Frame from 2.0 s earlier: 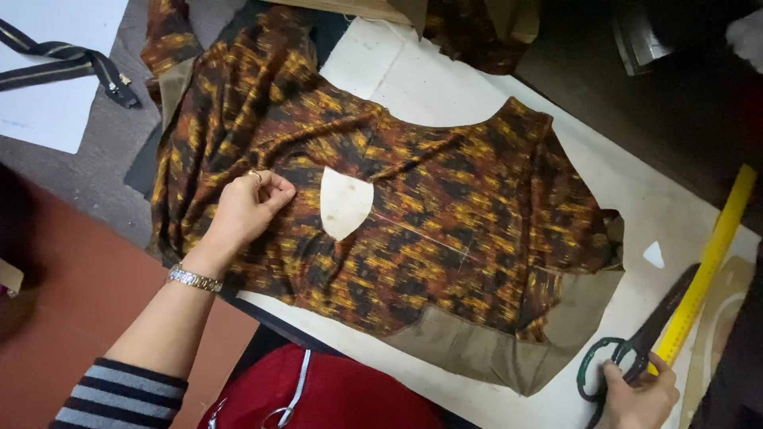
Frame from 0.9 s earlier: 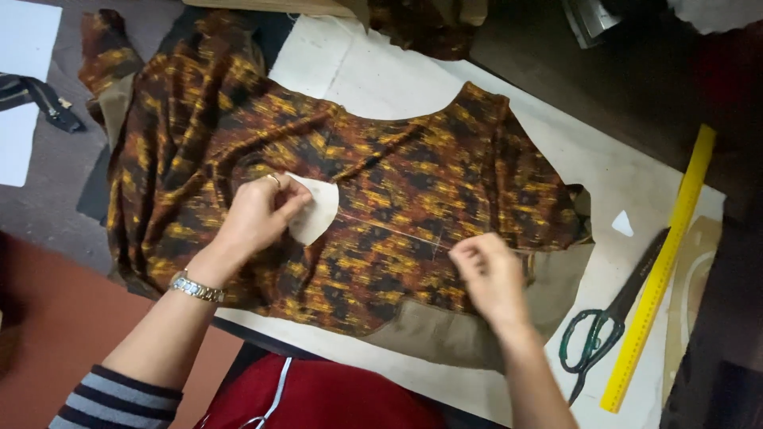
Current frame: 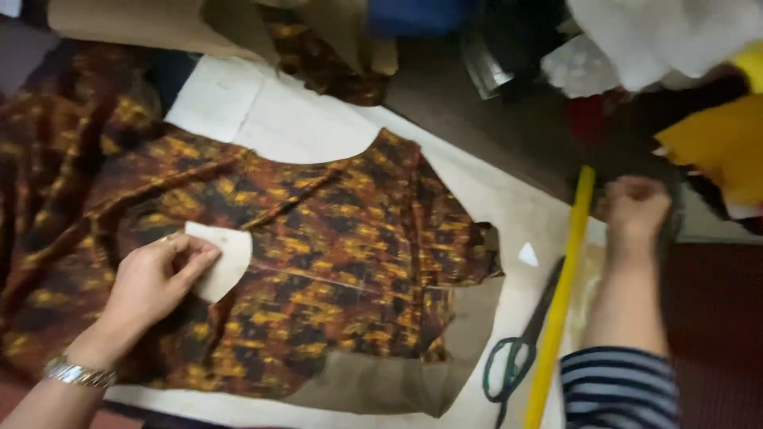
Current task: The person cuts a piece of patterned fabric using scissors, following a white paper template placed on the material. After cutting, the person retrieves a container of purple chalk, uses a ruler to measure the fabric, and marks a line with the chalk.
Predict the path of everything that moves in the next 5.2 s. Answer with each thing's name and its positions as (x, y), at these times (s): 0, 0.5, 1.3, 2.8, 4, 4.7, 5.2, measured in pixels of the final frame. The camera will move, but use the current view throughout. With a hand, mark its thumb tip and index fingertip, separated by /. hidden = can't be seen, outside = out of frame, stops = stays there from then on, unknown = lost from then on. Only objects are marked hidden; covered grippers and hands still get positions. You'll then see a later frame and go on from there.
brown and yellow patterned garment: (292, 256) (292, 254) (295, 256) (243, 226) (334, 294) (314, 226) (318, 209)
left hand: (210, 256)/(209, 254) (220, 202)/(217, 191) (261, 173)/(251, 172) (104, 358)/(94, 365) (331, 196)/(293, 154) (251, 247)/(220, 223) (172, 342)/(155, 349)
right hand: (615, 184)/(621, 180) (475, 235)/(488, 221) (456, 216)/(459, 208) (411, 276)/(399, 264) (429, 250)/(415, 216) (406, 267)/(408, 255) (417, 318)/(419, 350)

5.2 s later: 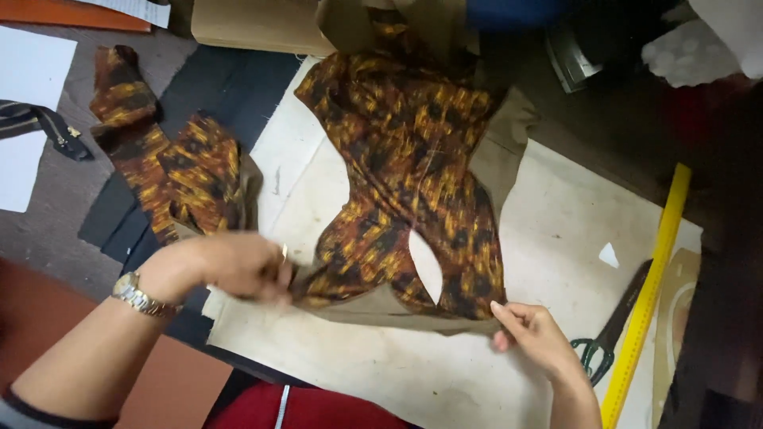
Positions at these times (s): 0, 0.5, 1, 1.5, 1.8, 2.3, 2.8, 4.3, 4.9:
brown and yellow patterned garment: (399, 197) (406, 206) (393, 231) (391, 238) (395, 237) (401, 225) (414, 237) (400, 226) (400, 226)
green-handled scissors: (608, 336) (608, 336) (608, 336) (608, 336) (608, 336) (608, 336) (608, 336) (616, 341) (494, 317)
left hand: (285, 301)/(271, 305) (342, 226)/(343, 214) (313, 325)/(311, 331) (356, 166)/(329, 138) (343, 128)/(332, 116) (342, 156)/(337, 129) (429, 240)/(436, 195) (396, 280)/(413, 245) (376, 210)/(394, 192)
right hand: (494, 306)/(495, 337) (507, 303)/(505, 304) (487, 316)/(488, 311) (515, 210)/(529, 209) (523, 194)/(532, 189) (524, 264)/(539, 265) (507, 313)/(516, 299) (588, 372)/(624, 365) (467, 330)/(462, 336)

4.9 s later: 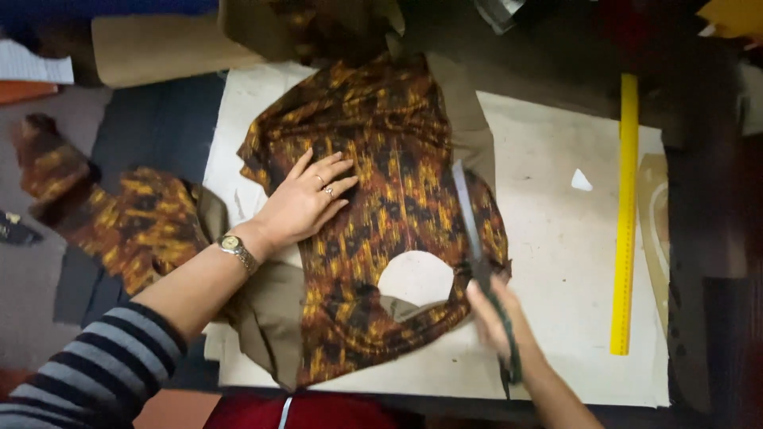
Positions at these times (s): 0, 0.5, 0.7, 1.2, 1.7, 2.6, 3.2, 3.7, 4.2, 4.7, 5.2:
green-handled scissors: (480, 268) (450, 323) (448, 339) (437, 335) (432, 330) (427, 323) hidden hidden hidden (544, 250) (541, 241)
left hand: (346, 201)/(358, 178) (341, 194)/(354, 167) (342, 193)/(354, 168) (340, 193)/(352, 169) (344, 194)/(356, 169) (345, 192)/(356, 167) (343, 193)/(355, 168) (344, 193)/(356, 167) (374, 173)/(386, 156) (394, 166)/(408, 152) (392, 168)/(412, 152)
right hand: (467, 289)/(463, 296) (465, 357)/(436, 367) (464, 367)/(434, 391) (446, 358)/(420, 367) (422, 402)/(421, 360) (435, 356)/(419, 367) unknown

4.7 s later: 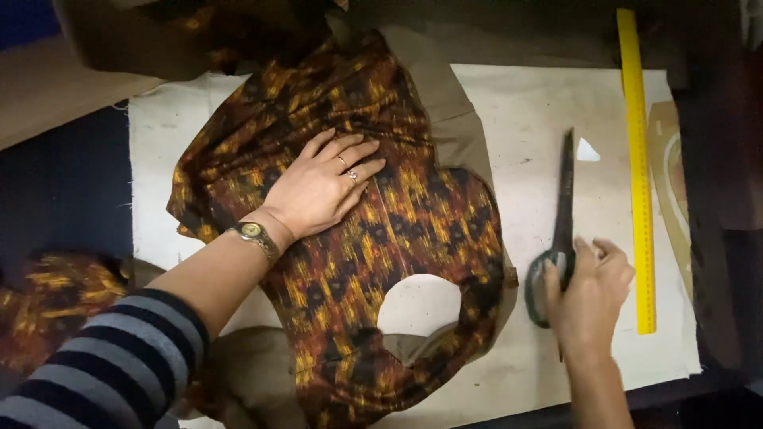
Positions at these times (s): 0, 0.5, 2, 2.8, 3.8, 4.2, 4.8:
green-handled scissors: (560, 248) (560, 245) (560, 246) (581, 276) (469, 360) (459, 362) (452, 353)
left hand: (368, 184)/(382, 163) (366, 186)/(386, 162) (390, 337)/(422, 293) (385, 204)/(388, 149) (360, 220)/(378, 184) stops
right hand: (539, 265)/(571, 245) (417, 276)/(411, 261) (542, 278)/(570, 246) (565, 293)/(582, 274) (497, 403)/(467, 423) (483, 399)/(456, 421) (470, 417)/(453, 388)

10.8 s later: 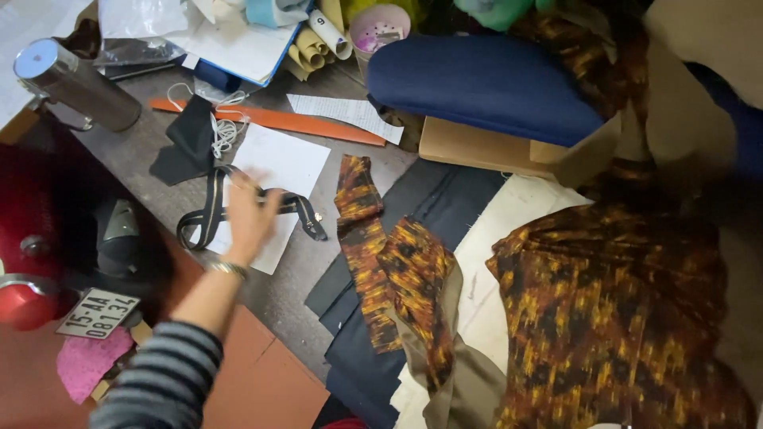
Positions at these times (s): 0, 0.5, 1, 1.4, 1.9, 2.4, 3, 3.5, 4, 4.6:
brown and yellow patterned garment: (590, 340) (590, 340) (590, 340) (590, 340) (601, 360) (592, 360) (574, 356) (577, 354) (581, 356) (618, 367)
small black fabric piece: (182, 153) (194, 145) (359, 198) (586, 284) (586, 284) (586, 284) (586, 284) (586, 284) (586, 284) hidden
left hand: (278, 189)/(270, 175) (193, 145)/(162, 121) (386, 159)/(397, 142) outside/(631, 420) (571, 381)/(574, 350) (574, 376)/(577, 347) (549, 329)/(541, 295) (547, 325)/(529, 305) (554, 332)/(530, 299) (506, 254)/(497, 250)

